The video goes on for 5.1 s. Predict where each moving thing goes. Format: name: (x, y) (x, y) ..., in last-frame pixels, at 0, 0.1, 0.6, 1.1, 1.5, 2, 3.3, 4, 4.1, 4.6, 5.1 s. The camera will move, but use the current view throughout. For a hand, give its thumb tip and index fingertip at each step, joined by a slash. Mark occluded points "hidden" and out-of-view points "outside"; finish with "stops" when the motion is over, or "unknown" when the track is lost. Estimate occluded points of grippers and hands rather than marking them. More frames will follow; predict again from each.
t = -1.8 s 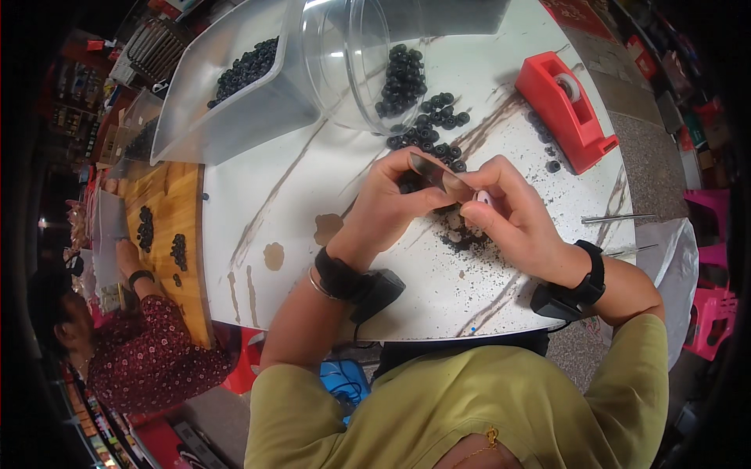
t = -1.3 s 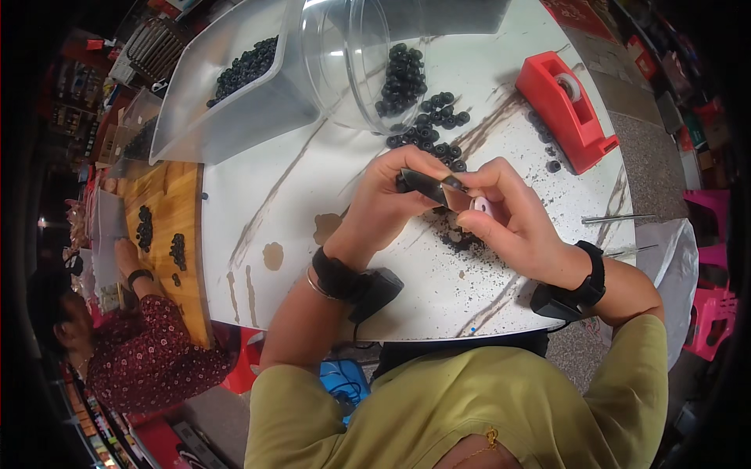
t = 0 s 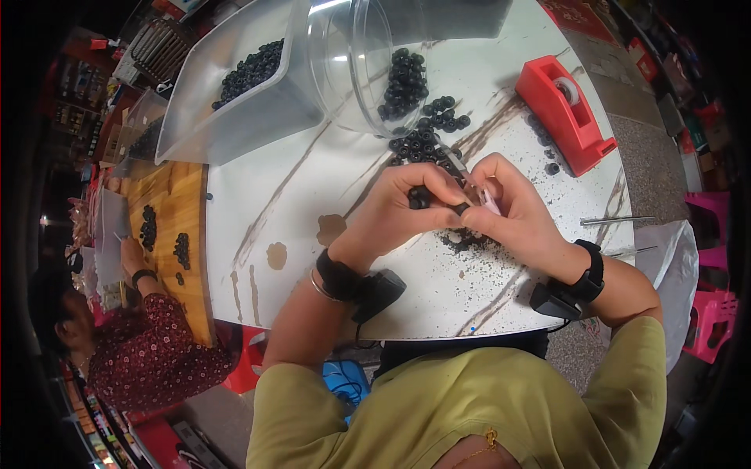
small knife with pale pink handle: (472, 181) (472, 183) (483, 167) (488, 168) (490, 173) (490, 171) (454, 173) (454, 183) (457, 179) (453, 188) (456, 183)
round clear plastic bowl: (364, 64) (364, 64) (364, 64) (364, 64) (404, 35) (435, 45) stops
handful of small black plastic caps: (419, 197) (418, 196) (344, 157) hidden hidden hidden hidden hidden hidden hidden hidden
left hand: (456, 224)/(453, 204) (455, 224)/(451, 205) (383, 161)/(372, 146) (328, 51)/(255, 5) (337, 62)/outside (376, 119)/(382, 91) (436, 176)/(439, 158) (442, 186)/(442, 167) stops
right hand: (470, 217)/(476, 192) (467, 218)/(475, 194) (473, 203)/(467, 176) (475, 190)/(471, 169) (475, 190)/(468, 169) (478, 187)/(470, 168) (475, 192)/(461, 161) (470, 209)/(462, 179) stops

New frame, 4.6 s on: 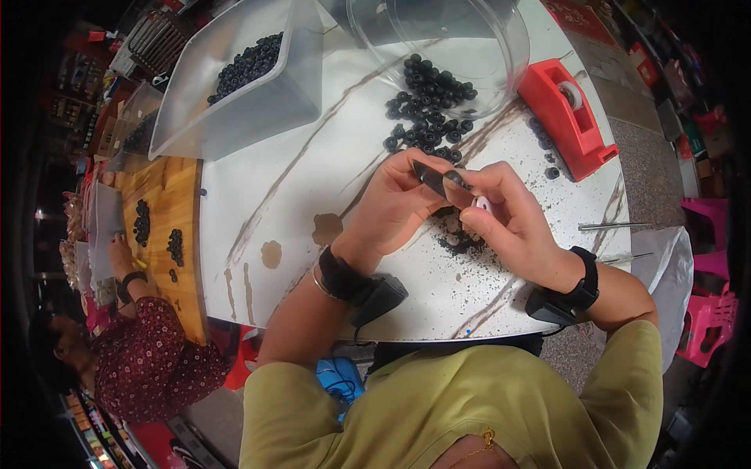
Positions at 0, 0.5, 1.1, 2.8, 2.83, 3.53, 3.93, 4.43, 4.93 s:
small knife with pale pink handle: (453, 190) (457, 185) (475, 179) (454, 183) (454, 183) (452, 188) (469, 179) (479, 158) (478, 163)
small black plastic cap: hidden hidden hidden (454, 174) (454, 174) (450, 179) (464, 202) hidden hidden
left hand: (440, 193)/(444, 166) (441, 193)/(443, 171) (447, 214)/(451, 194) (446, 186)/(446, 167) (446, 186)/(447, 167) (439, 191)/(445, 171) (453, 209)/(457, 192) (437, 189)/(438, 178) (453, 208)/(447, 192)
right hand: (470, 217)/(461, 181) (472, 215)/(464, 183) (468, 206)/(471, 179) (466, 207)/(464, 174) (467, 207)/(466, 175) (470, 214)/(464, 188) (467, 210)/(475, 186) (475, 186)/(473, 172) (473, 190)/(472, 173)

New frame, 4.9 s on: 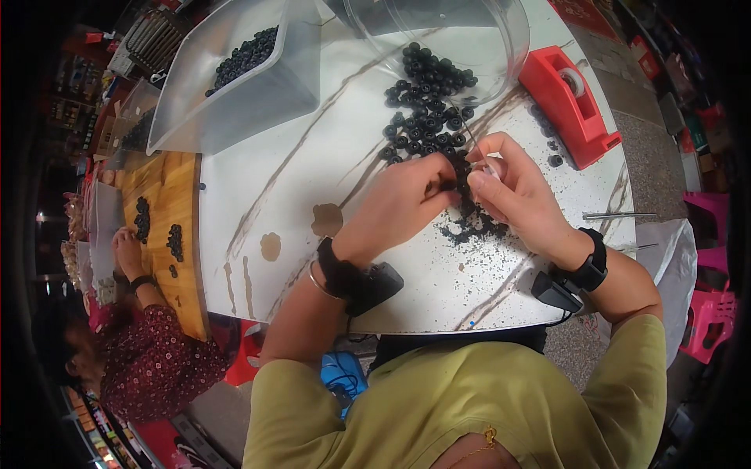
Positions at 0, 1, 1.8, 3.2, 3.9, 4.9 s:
small knife with pale pink handle: (480, 150) (458, 164) (458, 170) (479, 143) (469, 143) (456, 171)
small black plastic cap: (449, 186) (453, 157) (457, 161) hidden hidden hidden
small black plastic cap: hidden hidden hidden hidden (440, 158) (457, 161)
left hand: (455, 197)/(448, 180) (445, 166)/(452, 142) (446, 170)/(447, 154) (455, 176)/(461, 179) (444, 172)/(442, 153) (446, 170)/(453, 150)
right hand: (475, 177)/(474, 160) (471, 188)/(468, 157) (473, 197)/(468, 168) (487, 167)/(482, 147) (486, 166)/(474, 149) (471, 195)/(470, 167)

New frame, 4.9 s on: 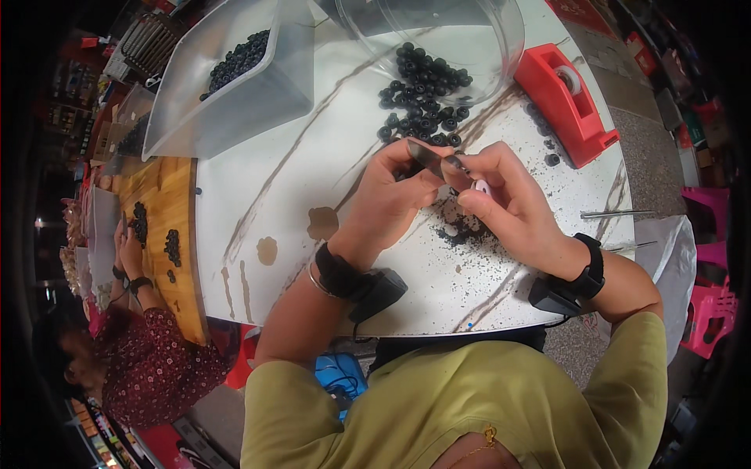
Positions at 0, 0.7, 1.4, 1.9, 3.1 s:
small knife with pale pink handle: (451, 172) (469, 157) (473, 155) (462, 148) (454, 164)
small black plastic cap: (452, 162) (461, 175) (426, 163) (400, 156) (404, 167)
small black plastic cap: hidden hidden (455, 184) (438, 149) (451, 154)
left hand: (440, 171)/(447, 151) (445, 172)/(449, 161) (455, 194)/(452, 177) (436, 161)/(443, 149) (444, 164)/(449, 160)
right hand: (466, 197)/(465, 168) (471, 186)/(471, 165) (476, 168)/(474, 153) (477, 166)/(467, 153) (475, 188)/(461, 152)

